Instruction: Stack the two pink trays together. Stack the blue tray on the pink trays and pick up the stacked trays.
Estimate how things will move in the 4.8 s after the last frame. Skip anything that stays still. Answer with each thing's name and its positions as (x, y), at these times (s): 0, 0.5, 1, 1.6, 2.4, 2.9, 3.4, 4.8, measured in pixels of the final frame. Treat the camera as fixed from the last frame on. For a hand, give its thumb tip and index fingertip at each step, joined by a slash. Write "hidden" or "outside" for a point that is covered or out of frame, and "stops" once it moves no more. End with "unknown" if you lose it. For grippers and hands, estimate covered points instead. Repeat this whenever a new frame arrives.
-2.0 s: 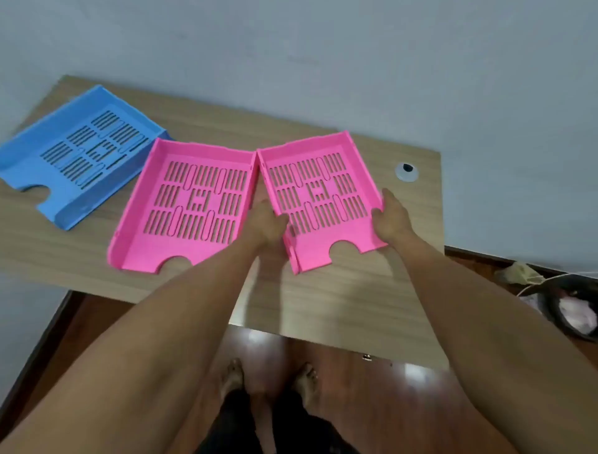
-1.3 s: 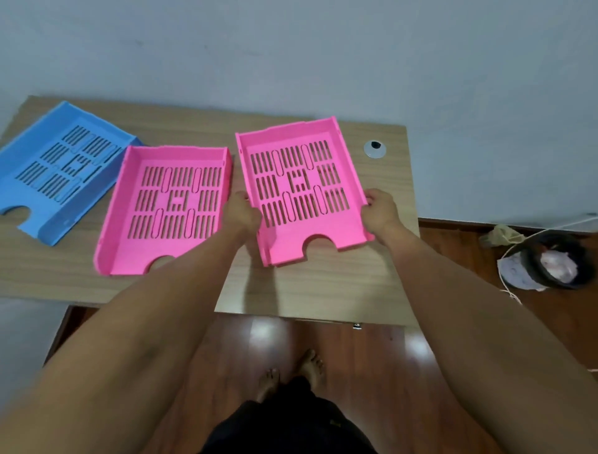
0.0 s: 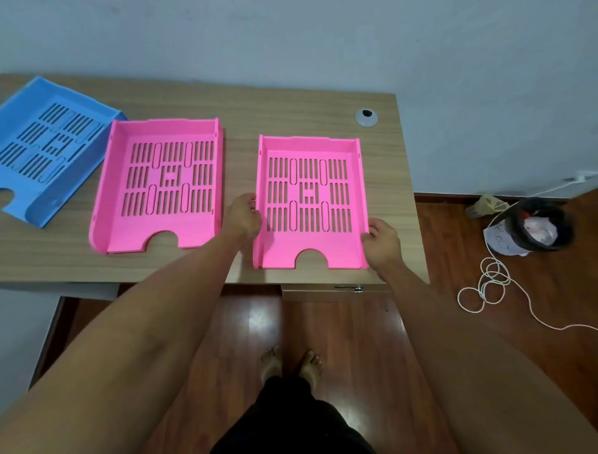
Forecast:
pink plastic document tray: (169, 181) (169, 181) (169, 181) (175, 180) (252, 160) (308, 186) (310, 186) (336, 186)
left hand: (251, 217)/(252, 196) (218, 196)/(213, 184) (102, 196)/(106, 187) (97, 210)/(108, 200) (169, 196)/(180, 184) (248, 213)/(254, 203) (255, 211)/(258, 202) (35, 164)/(38, 157)
right hand: (367, 238)/(361, 226) (323, 201)/(324, 186) (208, 201)/(221, 179) (221, 217)/(225, 192) (306, 198)/(303, 182) (366, 219)/(356, 210) (371, 216)/(360, 207) (150, 168)/(156, 154)

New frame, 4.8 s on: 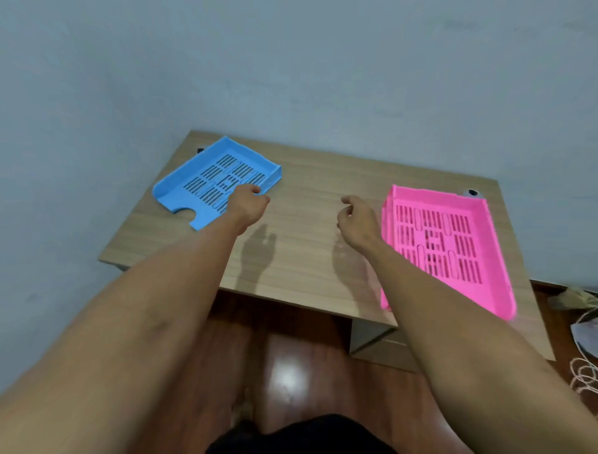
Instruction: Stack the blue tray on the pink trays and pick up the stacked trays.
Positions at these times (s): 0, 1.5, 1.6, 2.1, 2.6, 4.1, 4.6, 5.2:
blue plastic document tray: (224, 183) (220, 199) (221, 198) (260, 177) (375, 205) (446, 234) stops
left hand: (269, 197)/(260, 192) (166, 210)/(173, 206) (166, 210)/(174, 205) (198, 189)/(211, 182) (324, 223)/(335, 218) (419, 238)/(419, 240) (416, 235)/(413, 243) (421, 241)/(420, 250)
right hand: (345, 212)/(341, 202) (252, 216)/(251, 205) (254, 216)/(253, 203) (301, 204)/(296, 187) (442, 239)/(432, 224) (521, 260)/(508, 266) (526, 257)/(508, 265) (522, 258)/(494, 262)

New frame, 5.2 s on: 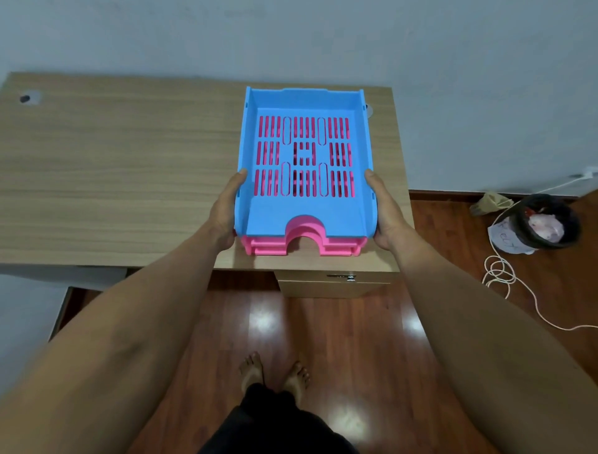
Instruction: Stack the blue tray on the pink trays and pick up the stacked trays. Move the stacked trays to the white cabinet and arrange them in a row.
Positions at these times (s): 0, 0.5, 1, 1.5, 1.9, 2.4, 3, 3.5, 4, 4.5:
pink plastic document tray: (304, 192) (291, 175) (180, 172) outside hidden hidden hidden hidden hidden hidden
pink plastic document tray: (304, 177) (291, 160) (166, 157) outside hidden hidden hidden hidden hidden hidden
blue plastic document tray: (305, 160) (290, 142) (126, 147) outside hidden hidden hidden hidden hidden hidden
left hand: (250, 174)/(267, 183) (227, 157)/(245, 166) (26, 197)/(81, 193) unknown
right hand: (362, 174)/(347, 184) (349, 160)/(340, 170) (209, 147)/(219, 156) outside unknown

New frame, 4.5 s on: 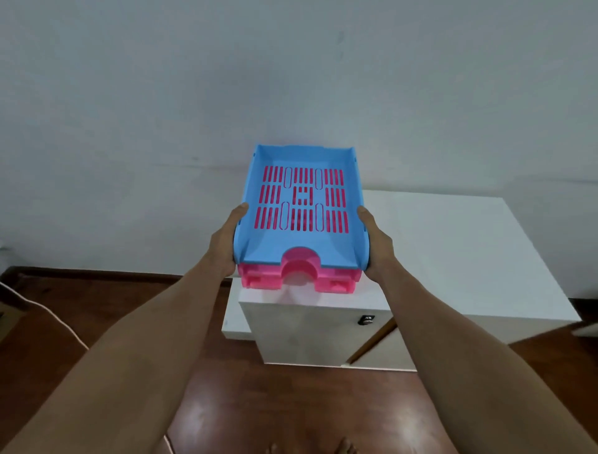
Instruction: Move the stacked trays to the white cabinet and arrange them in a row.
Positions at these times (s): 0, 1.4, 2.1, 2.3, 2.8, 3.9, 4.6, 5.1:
blue plastic document tray: (303, 200) (304, 187) (380, 183) (411, 194) (423, 244) (403, 254) (398, 225) (396, 223)
left hand: (252, 208)/(262, 215) (255, 193)/(252, 187) (328, 195)/(337, 183) (365, 210)/(366, 196) (389, 265)/(376, 250) (369, 314)/(356, 305) (364, 270)/(352, 282) (367, 268)/(356, 283)
right hand: (354, 211)/(346, 221) (357, 204)/(352, 198) (456, 214)/(451, 212) (499, 223)/(489, 218) (513, 268)/(506, 259) (470, 279)/(464, 268) (458, 251)/(464, 248) (453, 236)/(458, 228)

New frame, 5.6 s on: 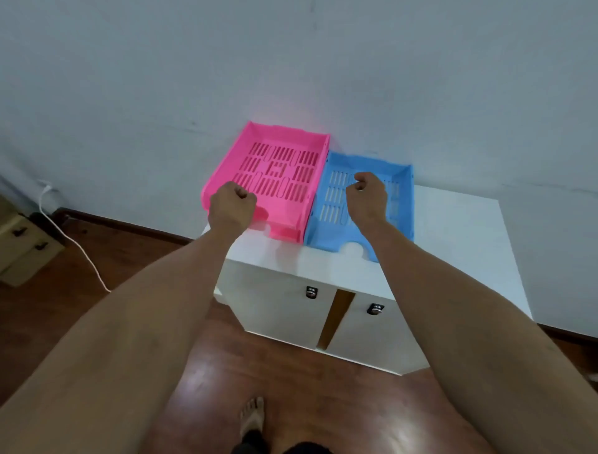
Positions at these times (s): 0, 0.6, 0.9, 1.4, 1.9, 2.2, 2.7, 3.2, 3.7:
pink plastic document tray: (276, 174) (276, 174) (276, 172) (335, 166) (449, 200) (476, 219) (461, 249) (453, 234) (451, 225)
left hand: (248, 198)/(247, 200) (215, 179)/(218, 182) (212, 168)/(216, 177) (271, 162)/(272, 172) (402, 204)/(402, 210) (440, 232)/(437, 235) (427, 259)/(412, 241) (424, 247)/(400, 229) (423, 237)/(403, 222)
right hand: (359, 189)/(356, 177) (304, 193)/(309, 188) (313, 186)/(309, 182) (387, 189)/(384, 184) (548, 232)/(533, 227) (583, 258)/(567, 253) (556, 282)/(543, 275) (536, 273)/(528, 275) (531, 261)/(522, 259)

